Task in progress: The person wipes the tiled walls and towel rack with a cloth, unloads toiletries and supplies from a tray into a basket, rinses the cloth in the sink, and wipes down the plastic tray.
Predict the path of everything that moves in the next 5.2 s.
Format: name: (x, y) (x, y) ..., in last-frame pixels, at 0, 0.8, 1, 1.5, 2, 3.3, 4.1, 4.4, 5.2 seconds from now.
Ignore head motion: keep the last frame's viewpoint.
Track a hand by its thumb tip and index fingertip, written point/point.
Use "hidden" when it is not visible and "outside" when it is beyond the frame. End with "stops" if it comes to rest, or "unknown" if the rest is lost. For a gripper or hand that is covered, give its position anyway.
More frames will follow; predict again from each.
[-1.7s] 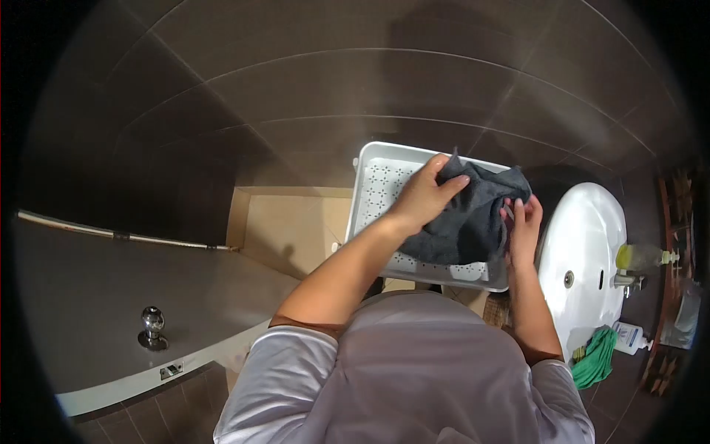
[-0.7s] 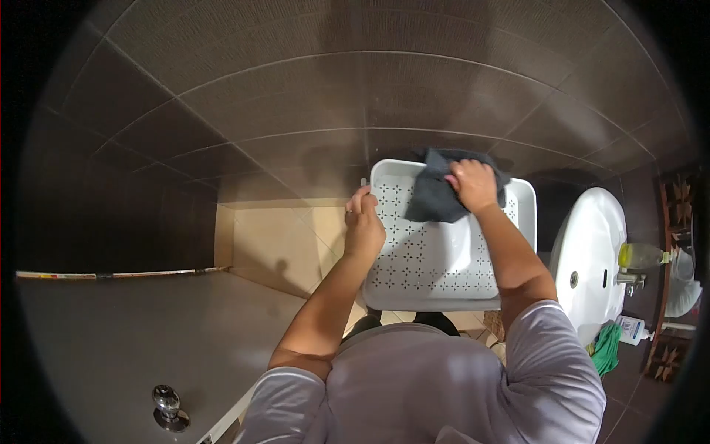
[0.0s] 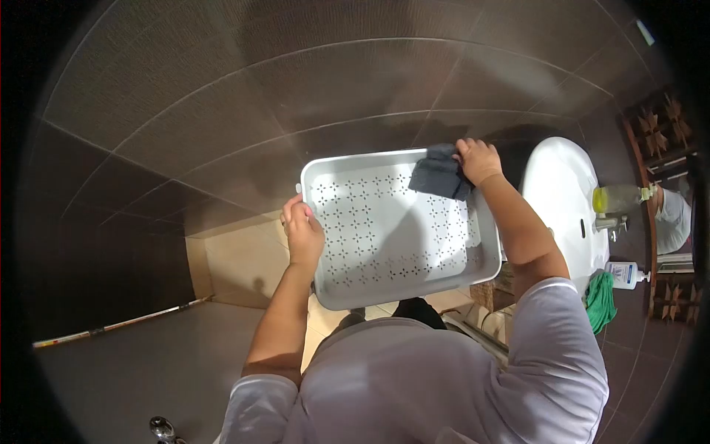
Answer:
dark gray cloth: (442, 174) (473, 203) (480, 246) (336, 299) (424, 171) (330, 192) (395, 185) (350, 211) (346, 245)
left hand: (309, 214)/(309, 209) (307, 214)/(305, 208) (307, 213)/(303, 207) (310, 212)/(303, 203) (314, 210)/(302, 191) stops
right hand: (456, 153)/(461, 146) (478, 208)/(476, 199) (476, 262)/(483, 253) (348, 296)/(357, 292) (405, 185)/(419, 172) (326, 196)/(316, 181) (397, 194)/(394, 172) (331, 228)/(320, 211) (336, 239)/(329, 222)

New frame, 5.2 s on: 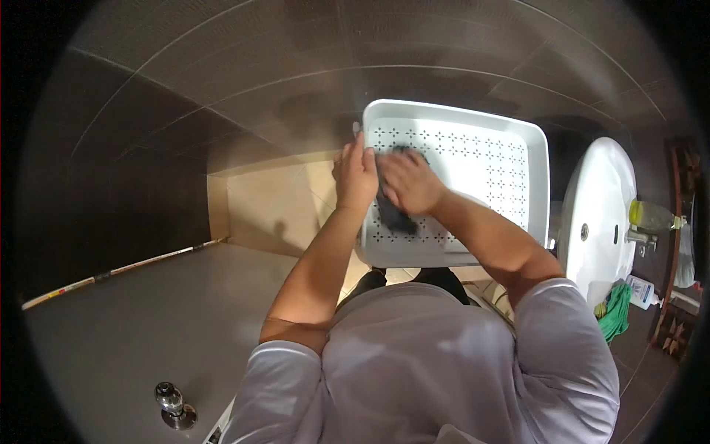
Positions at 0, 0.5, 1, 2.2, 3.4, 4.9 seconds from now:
dark gray cloth: (398, 198) (502, 163) (472, 164) (501, 195) (369, 215) (470, 205)
left hand: (370, 149)/(362, 132) (391, 162)/(394, 130) (421, 196)/(417, 155) (524, 209)/(530, 189) (396, 252)/(393, 252) (478, 209)/(482, 183)
right hand: (387, 189)/(382, 169) (487, 158)/(497, 138) (455, 165)/(456, 144) (536, 139)/(534, 125) stops

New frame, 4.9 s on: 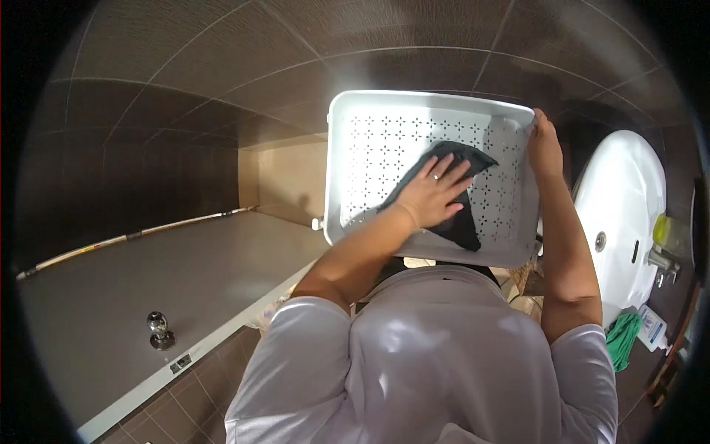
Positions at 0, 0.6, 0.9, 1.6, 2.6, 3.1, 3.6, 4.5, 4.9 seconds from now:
dark gray cloth: (449, 191) (384, 191) (394, 223) (378, 164) (437, 222) (448, 217) (388, 190) (499, 179) (496, 183)
left hand: (457, 196)/(465, 169) (379, 195)/(365, 169) (391, 201)/(386, 188) (335, 138)/(335, 129) (336, 134)/(334, 123) (336, 135)/(334, 124) (337, 135)/(337, 127) stops
right hand: (538, 123)/(535, 108) (535, 124)/(534, 108) (532, 124)/(536, 107) (361, 143)/(360, 121) (431, 234)/(419, 237) (449, 213)/(431, 210) (383, 181)/(371, 164) (501, 140)/(504, 127) (499, 142)/(506, 127)

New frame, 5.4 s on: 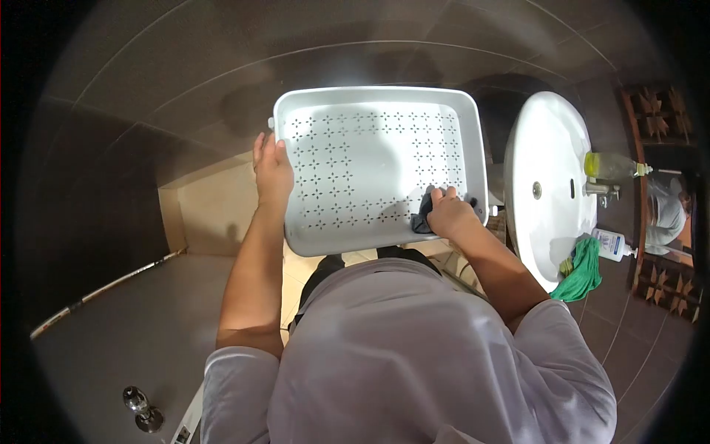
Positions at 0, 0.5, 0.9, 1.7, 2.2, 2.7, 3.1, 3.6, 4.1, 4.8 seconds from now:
dark gray cloth: (435, 213) (311, 163) (296, 160) (299, 218) (342, 238) (468, 194) (459, 114) (458, 94) (436, 92) (296, 107)
left hand: (281, 140)/(279, 129) (278, 138)/(283, 129) (263, 135)/(279, 132) (252, 140)/(277, 130) (290, 142)/(278, 124) (287, 144)/(277, 125) stops
right hand: (435, 211)/(439, 194) (318, 129)/(317, 120) (283, 131)/(290, 119) (284, 219)/(292, 198) (346, 257)/(346, 241) (471, 223)/(474, 216) (467, 131)/(464, 126) (468, 108)/(453, 73) (440, 95)/(425, 77) (293, 99)/(272, 95)

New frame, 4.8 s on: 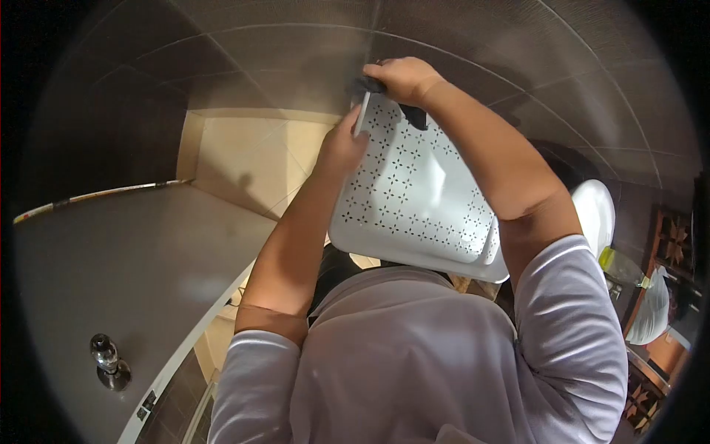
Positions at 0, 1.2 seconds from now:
dark gray cloth: (390, 95) (392, 112)
right hand: (391, 86)/(371, 71) (374, 125)/(385, 102)

